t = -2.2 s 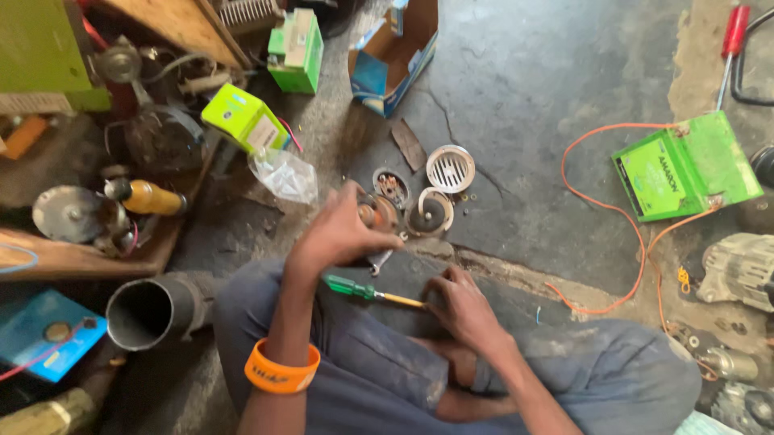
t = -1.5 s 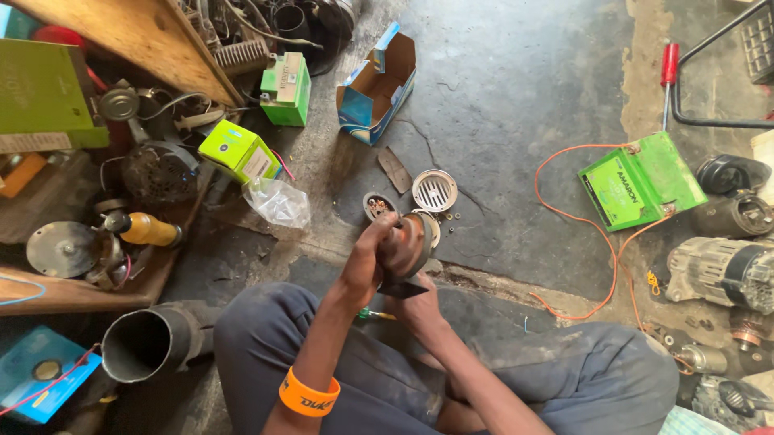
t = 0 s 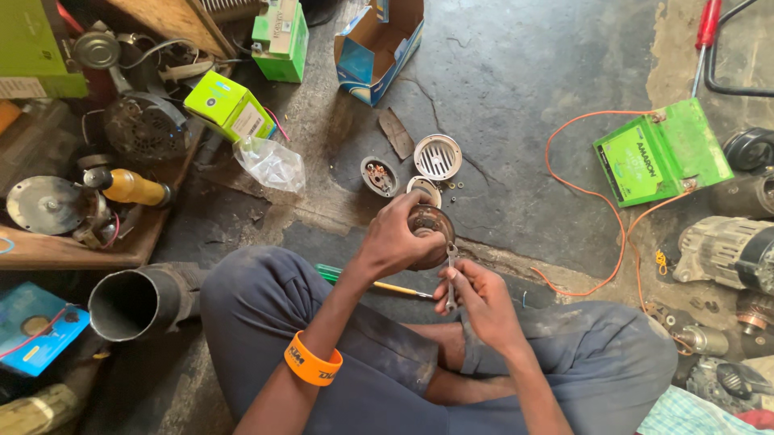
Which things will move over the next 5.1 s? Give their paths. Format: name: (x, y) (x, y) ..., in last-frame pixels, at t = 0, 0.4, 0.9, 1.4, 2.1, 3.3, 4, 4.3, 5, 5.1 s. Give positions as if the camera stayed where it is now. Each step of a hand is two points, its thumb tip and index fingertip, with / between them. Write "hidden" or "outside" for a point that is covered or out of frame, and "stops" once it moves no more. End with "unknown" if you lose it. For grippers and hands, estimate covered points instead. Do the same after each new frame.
small silver wrench: (451, 279) (447, 284) (468, 258) (464, 262) (460, 268) (446, 289) (472, 262) stops
left hand: (439, 236)/(430, 204) (442, 238)/(433, 209) (434, 220)/(418, 205) (435, 222)/(421, 204) (443, 233)/(435, 204) (444, 240)/(435, 214) (440, 243)/(429, 222) stops
right hand: (451, 270)/(440, 279) (447, 272)/(436, 279) (468, 278)/(466, 257) (464, 265)/(451, 264) (455, 260)/(443, 271) (448, 272)/(436, 280) (444, 270)/(451, 261) stops

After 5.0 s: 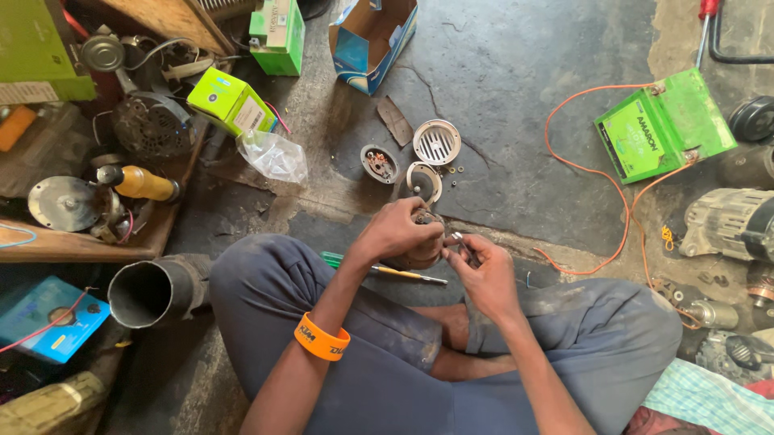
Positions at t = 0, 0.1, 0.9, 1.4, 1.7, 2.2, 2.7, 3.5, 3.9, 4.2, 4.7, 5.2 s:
rusty round vehicle horn: (423, 239) (422, 239) (422, 240) (424, 240) (424, 241) (424, 240) (426, 239) (426, 240) (425, 239) (424, 235) (433, 210) (431, 212)
small silver wrench: (464, 247) (463, 246) (462, 248) (466, 249) (466, 251) (466, 250) (469, 248) (468, 250) (467, 248) (468, 247) (472, 214) (472, 217)
left hand: (438, 230)/(424, 214) (437, 229)/(424, 216) (437, 232)/(424, 211) (437, 232)/(424, 215) (437, 232)/(424, 216) (438, 234)/(426, 216) (437, 232)/(425, 216) (438, 234)/(426, 217) (436, 234)/(426, 217) (438, 230)/(426, 211) (451, 199)/(436, 187) (449, 201)/(434, 190)
right hand: (444, 256)/(445, 246) (443, 256)/(446, 246) (444, 255)/(442, 247) (442, 257)/(447, 250) (443, 258)/(445, 250) (444, 260)/(447, 250) (444, 258)/(448, 254) (444, 258)/(449, 251) (443, 259)/(447, 253) (446, 254)/(448, 246) (457, 221)/(456, 217) (454, 223)/(454, 217)

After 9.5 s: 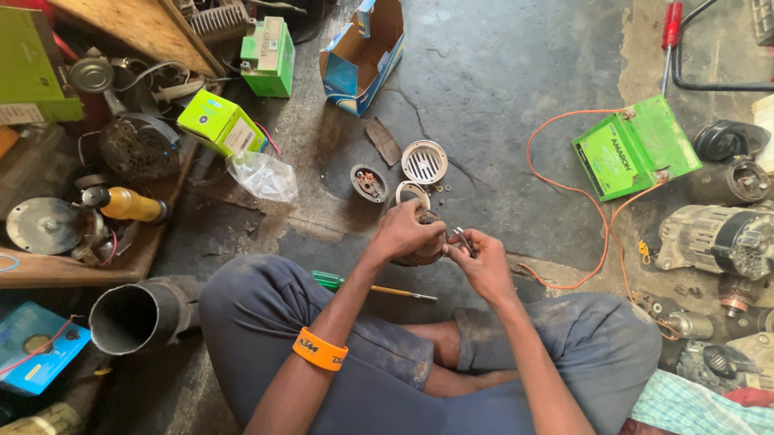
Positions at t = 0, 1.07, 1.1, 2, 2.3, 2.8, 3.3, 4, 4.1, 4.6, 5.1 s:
small silver wrench: (464, 240) (476, 238) (476, 238) (475, 243) (473, 245) (470, 246) (478, 248) (475, 247) (474, 245) (471, 251) (473, 252)
left hand: (442, 228)/(424, 214) (444, 233)/(435, 220) (444, 232)/(435, 218) (443, 231)/(442, 223) (444, 235)/(442, 227) (442, 237)/(442, 229) stops
right hand: (444, 250)/(447, 245) (455, 247)/(452, 237) (455, 248)/(453, 237) (457, 246)/(458, 242) (456, 248)/(457, 241) (455, 249)/(457, 244) (460, 255)/(459, 245) stops

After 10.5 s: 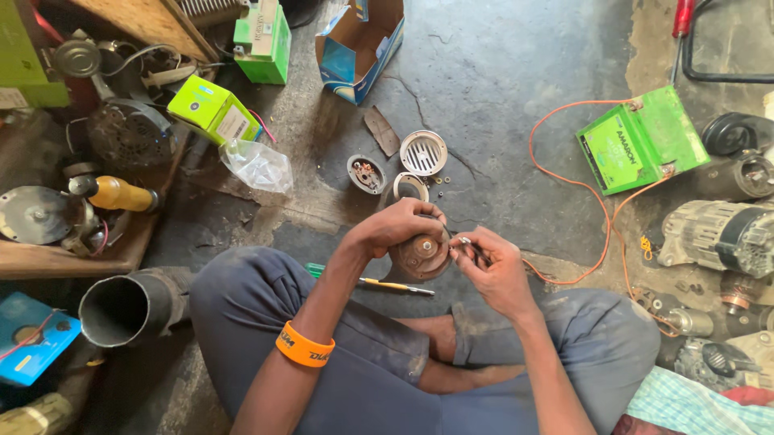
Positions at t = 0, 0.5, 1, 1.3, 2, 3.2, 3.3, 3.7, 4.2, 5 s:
rusty round vehicle horn: (422, 248) (419, 247) (414, 228) (401, 195) (405, 198) (407, 203) (410, 208) (432, 217) (425, 205) (425, 204)
small silver wrench: (473, 249) (471, 245) (489, 229) (411, 250) (452, 236) (499, 249) (503, 243) (478, 232) (462, 243) (433, 252)
left hand: (439, 233)/(443, 233) (438, 230)/(441, 230) (424, 203)/(428, 204) (394, 166)/(394, 168) (398, 173)/(402, 173) (402, 178)/(403, 177) (405, 181)/(410, 180) (422, 191)/(425, 195) (409, 185)/(420, 185) (415, 179)/(417, 174)
right hand: (454, 256)/(454, 248) (452, 254)/(453, 243) (465, 235)/(464, 233) (408, 260)/(408, 252) (440, 245)/(445, 237) (491, 254)/(494, 252) (490, 242)/(489, 245) (477, 229)/(463, 224) (463, 240)/(455, 242) (440, 240)/(431, 245)

